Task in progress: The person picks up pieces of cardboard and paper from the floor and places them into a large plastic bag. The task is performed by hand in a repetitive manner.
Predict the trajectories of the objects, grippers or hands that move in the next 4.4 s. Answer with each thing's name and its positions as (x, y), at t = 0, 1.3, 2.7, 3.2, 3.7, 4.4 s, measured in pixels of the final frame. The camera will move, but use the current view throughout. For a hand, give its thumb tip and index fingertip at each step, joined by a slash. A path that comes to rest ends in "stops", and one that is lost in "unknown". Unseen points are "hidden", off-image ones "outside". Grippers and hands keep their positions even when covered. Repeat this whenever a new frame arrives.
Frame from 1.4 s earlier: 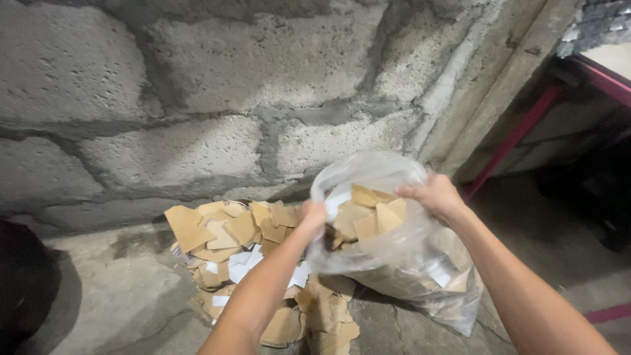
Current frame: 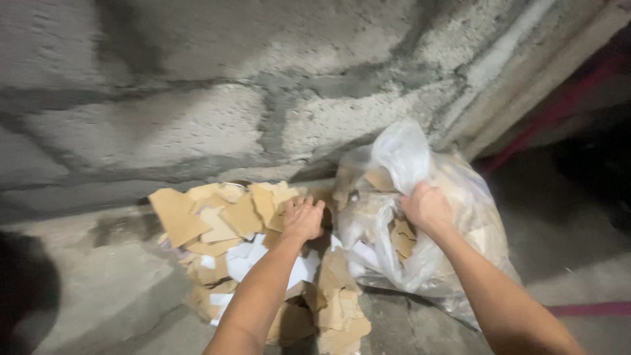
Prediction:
large clear plastic bag: (424, 227) (423, 235) (401, 226) (401, 224) (401, 230) (401, 231)
left hand: (319, 233)/(319, 210) (284, 192)/(284, 186) (262, 198)/(254, 186) (255, 211)/(253, 206) (229, 206)/(225, 201) (255, 253)/(242, 218)
right hand: (401, 198)/(419, 196) (382, 197)/(401, 200) (430, 150)/(424, 168) (424, 152)/(420, 170) (423, 157)/(420, 174) (420, 157)/(416, 175)

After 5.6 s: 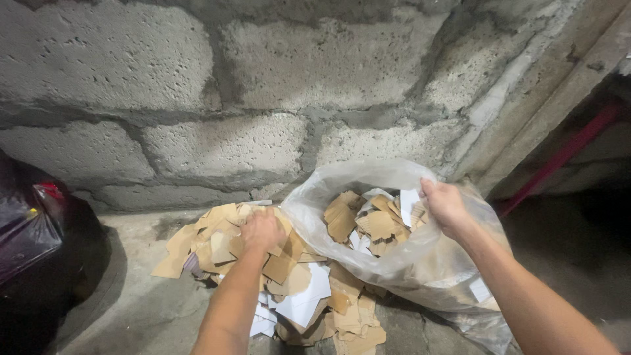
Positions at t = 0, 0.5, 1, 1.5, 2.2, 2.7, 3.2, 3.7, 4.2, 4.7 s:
wide tan cardboard piece: hidden (260, 221) (345, 182) (380, 226) stops
small tan cardboard piece: hidden hidden (275, 216) (275, 216) (273, 200) (333, 189) (342, 229) (342, 229) (342, 229) hidden
orange-brown cardboard piece: (280, 265) (280, 265) (280, 265) (280, 265) (280, 265) (280, 265) (280, 265) (286, 264) (280, 229) (285, 167)
left hand: (281, 231)/(268, 212) (266, 214)/(257, 212) (329, 187)/(324, 184) (270, 199)/(268, 195) (272, 207)/(265, 199) (309, 174)/(308, 175) (284, 219)/(277, 210) (298, 268)/(285, 237) (269, 226)/(267, 225) (263, 178)/(259, 171)
right hand: (424, 181)/(421, 197) (422, 180)/(419, 195) (426, 175)/(421, 188) (428, 174)/(421, 183) (419, 175)/(417, 184) (419, 174)/(417, 181) (418, 175)/(416, 181) (417, 177)/(416, 184) (421, 174)/(421, 183) (425, 177)/(425, 182)

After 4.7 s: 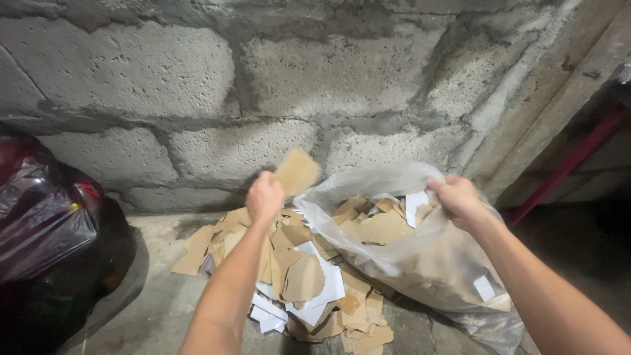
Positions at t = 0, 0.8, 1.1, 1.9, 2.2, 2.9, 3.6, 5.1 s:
orange-brown cardboard piece: (296, 173) (373, 238) (373, 238) (373, 238) hidden hidden hidden hidden
rounded cardboard piece: (303, 279) (303, 279) (305, 281) (275, 200) (354, 211) (358, 228) stops
large tan cardboard piece: hidden hidden hidden (294, 269) (294, 269) (292, 270) (274, 194) (391, 218)
left hand: (275, 183)/(272, 177) (294, 212)/(290, 212) (304, 263)/(301, 248) (266, 199)/(262, 194) (327, 189)/(322, 185) (289, 263)/(291, 241) (267, 196)/(258, 193) (290, 276)/(294, 254)

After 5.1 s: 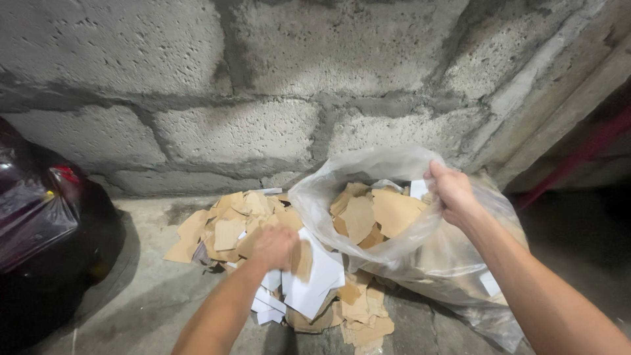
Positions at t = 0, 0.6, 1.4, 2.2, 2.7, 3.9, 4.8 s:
narrow torn cardboard piece: (301, 259) (315, 165) hidden hidden hidden hidden hidden
white paper piece: hidden (304, 249) (304, 249) (310, 245) (304, 156) (380, 229) (380, 229)
angular white paper sheet: (317, 278) (317, 278) (317, 278) (317, 278) (317, 278) (307, 278) (340, 159)
left hand: (286, 266)/(291, 243) (312, 176)/(307, 163) (313, 222)/(312, 221) (294, 243)/(299, 240) (298, 176)/(295, 169) (300, 297)/(313, 264) (322, 180)/(324, 165)

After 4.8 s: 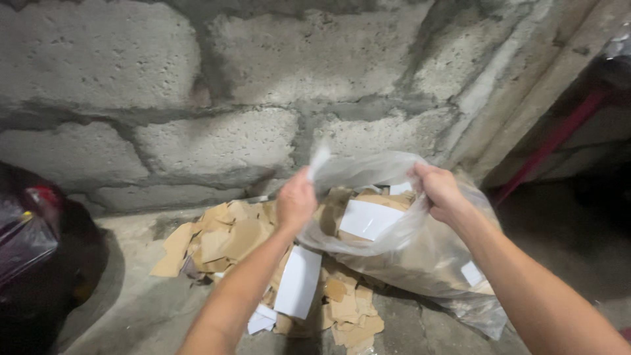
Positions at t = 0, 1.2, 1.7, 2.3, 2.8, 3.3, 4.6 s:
large clear plastic bag: (406, 235) (397, 239) stops
rectangular white paper piece: (298, 282) (300, 281) (303, 279) (284, 239) (344, 210) (417, 252) (417, 252)
bunch of corrugated cardboard scraps: hidden hidden hidden (301, 294) (301, 294) (301, 294) (272, 232)
left hand: (307, 184)/(307, 169) (274, 310)/(312, 277) (288, 314)/(317, 272) (280, 244)/(288, 230) (347, 194)/(344, 184) (369, 194)/(364, 190) (263, 219)/(263, 217)

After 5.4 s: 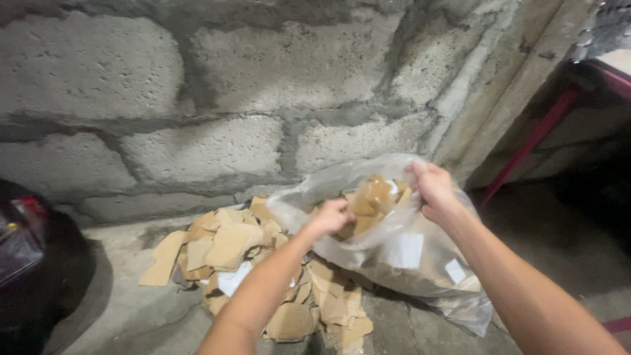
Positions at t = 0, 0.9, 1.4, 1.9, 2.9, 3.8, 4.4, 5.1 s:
large clear plastic bag: (389, 237) (398, 235) (398, 243) (418, 197) (441, 202) (392, 189) (401, 183) (405, 178)
long tan cardboard piece: (163, 259) (163, 259) (163, 259) (163, 259) (163, 259) (163, 259) (163, 259) (178, 248)
left hand: (355, 214)/(351, 209) (303, 192)/(306, 187) (304, 211)/(298, 211) (360, 121)/(360, 110) (416, 139)/(422, 137) (290, 194)/(291, 192) (208, 235)/(188, 233) (196, 265)/(171, 263)
right hand: (414, 163)/(407, 169) (420, 186)/(418, 184) (422, 190)/(424, 200) (463, 156)/(458, 167) (458, 219)/(460, 228) (423, 170)/(416, 179) (388, 170)/(391, 180) (385, 168)/(391, 176)

